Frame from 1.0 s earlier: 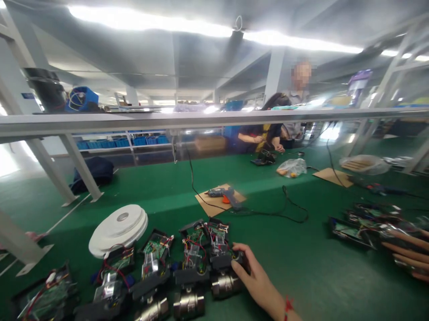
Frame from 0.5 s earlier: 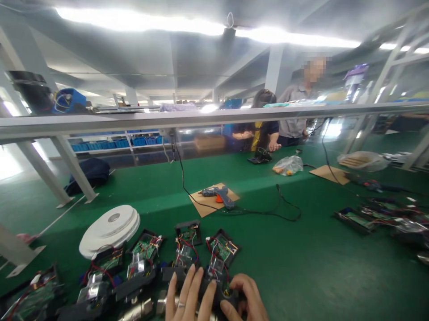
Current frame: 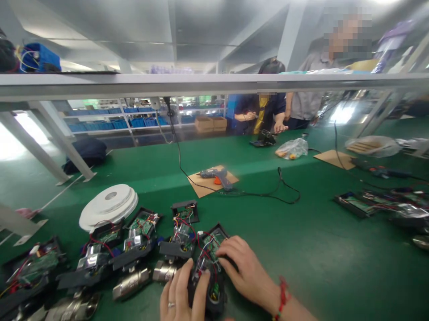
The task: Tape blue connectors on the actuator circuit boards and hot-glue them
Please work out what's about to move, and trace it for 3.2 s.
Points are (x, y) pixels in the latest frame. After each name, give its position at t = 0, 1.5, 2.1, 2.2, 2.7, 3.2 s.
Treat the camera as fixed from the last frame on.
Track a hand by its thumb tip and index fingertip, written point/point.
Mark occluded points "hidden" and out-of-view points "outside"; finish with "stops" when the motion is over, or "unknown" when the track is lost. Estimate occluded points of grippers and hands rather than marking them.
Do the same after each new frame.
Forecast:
black valve actuator with open circuit board and metal valve: (209, 275) (200, 290) (204, 286) (200, 285) (195, 288) (194, 289)
left hand: (221, 302)/(203, 272) (187, 317)/(196, 272) (212, 263)/(218, 265) (213, 264)/(218, 262) outside outside
right hand: (222, 258)/(218, 260) (221, 257)/(224, 260) (218, 269)/(215, 259) (218, 267)/(212, 254) (219, 252)/(217, 244) (218, 251)/(216, 241)

